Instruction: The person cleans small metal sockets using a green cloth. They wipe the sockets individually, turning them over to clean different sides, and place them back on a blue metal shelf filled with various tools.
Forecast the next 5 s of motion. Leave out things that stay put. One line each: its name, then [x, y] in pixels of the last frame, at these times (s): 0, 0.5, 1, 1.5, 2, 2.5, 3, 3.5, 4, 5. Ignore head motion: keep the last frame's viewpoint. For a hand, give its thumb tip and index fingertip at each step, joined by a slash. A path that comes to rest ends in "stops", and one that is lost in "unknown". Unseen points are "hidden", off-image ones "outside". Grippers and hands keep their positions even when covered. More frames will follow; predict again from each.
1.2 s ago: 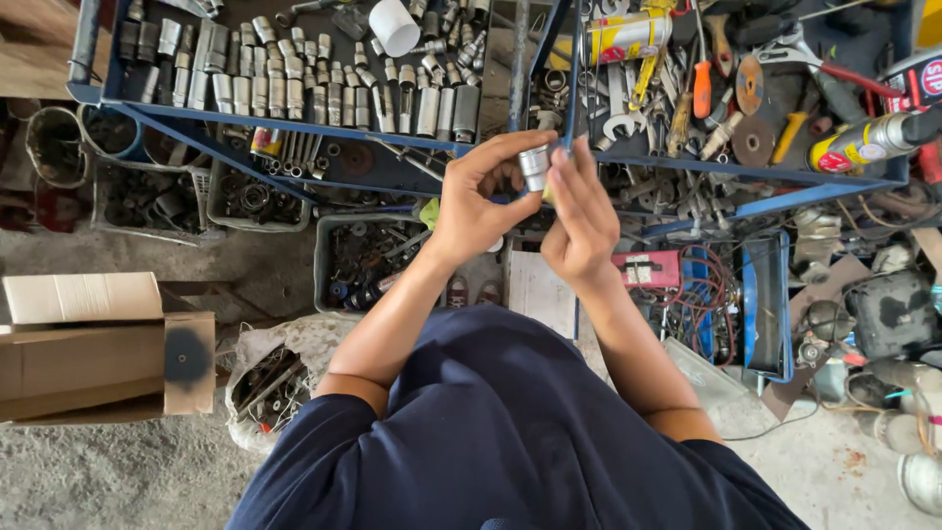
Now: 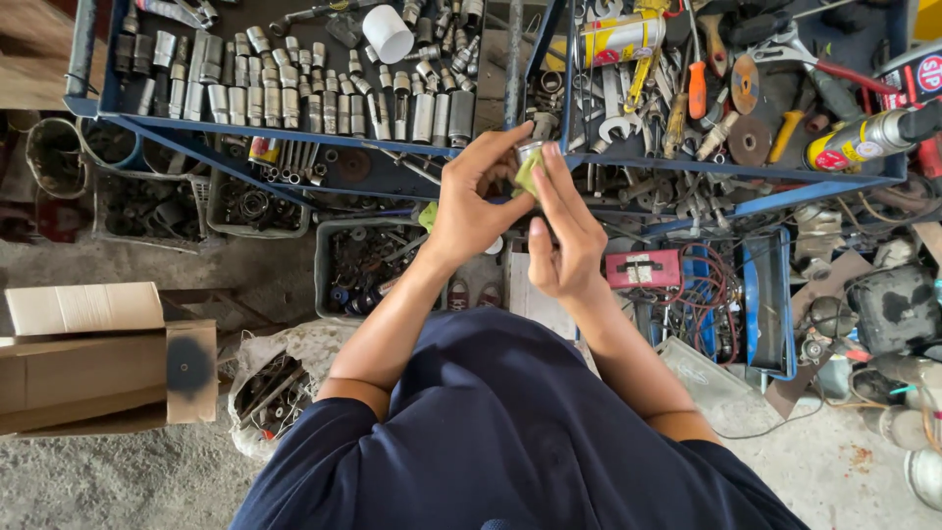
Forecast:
small silver metal socket: [530, 159] [531, 162] [524, 168] [528, 161] [527, 164] [527, 167] [525, 167] [529, 170] [529, 170] [545, 174]
green cloth: [530, 177] [528, 182] [531, 166] [541, 173] [524, 182] [531, 184] [536, 182] [532, 199] [534, 183] [562, 190]
left hand: [534, 192]/[534, 128] [532, 193]/[538, 136] [531, 192]/[528, 131] [531, 185]/[527, 121] [532, 196]/[540, 132] [534, 197]/[533, 142] [534, 192]/[526, 141] [539, 198]/[531, 149] [537, 198]/[532, 142] [545, 203]/[552, 156]
right hand: [542, 214]/[539, 166] [533, 216]/[537, 165] [535, 197]/[541, 144] [544, 201]/[551, 150] [531, 209]/[527, 167] [542, 198]/[539, 153] [544, 205]/[544, 159] [537, 219]/[535, 176] [542, 194]/[539, 149] [568, 183]/[584, 145]

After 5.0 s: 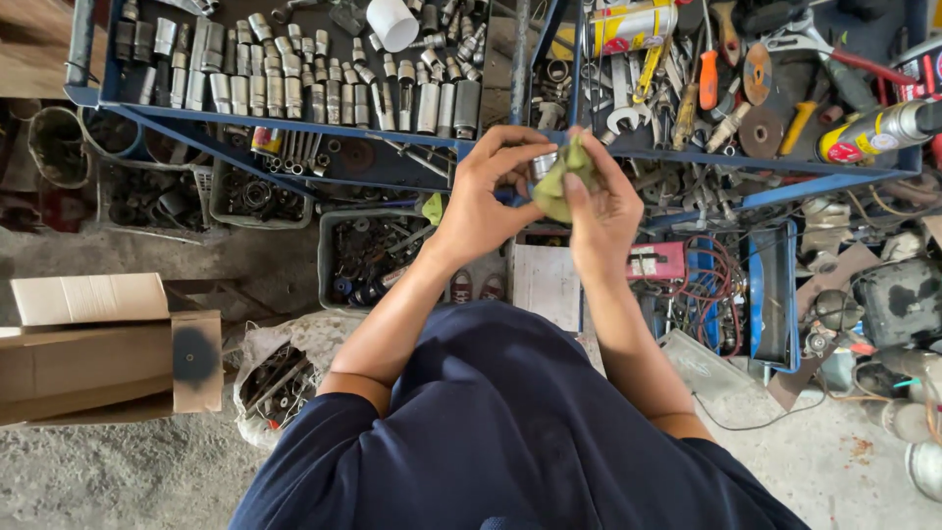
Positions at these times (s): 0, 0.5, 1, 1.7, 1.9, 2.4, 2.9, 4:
small silver metal socket: [545, 168] [536, 169] [539, 176] [535, 175] [537, 174] [533, 174] [484, 133] hidden
green cloth: [562, 184] [539, 179] [571, 181] [552, 197] [565, 206] [555, 207] [545, 193] [481, 185]
left hand: [545, 197]/[551, 149] [540, 196]/[546, 143] [542, 199]/[548, 148] [547, 202]/[546, 149] [542, 199]/[546, 148] [538, 198]/[544, 148] [487, 158]/[484, 110] unknown
right hand: [569, 176]/[586, 137] [552, 179]/[554, 165] [566, 169]/[573, 158] [549, 186]/[560, 183] [556, 191]/[567, 188] [549, 195]/[558, 194] [539, 182]/[546, 176] [475, 178]/[477, 169]

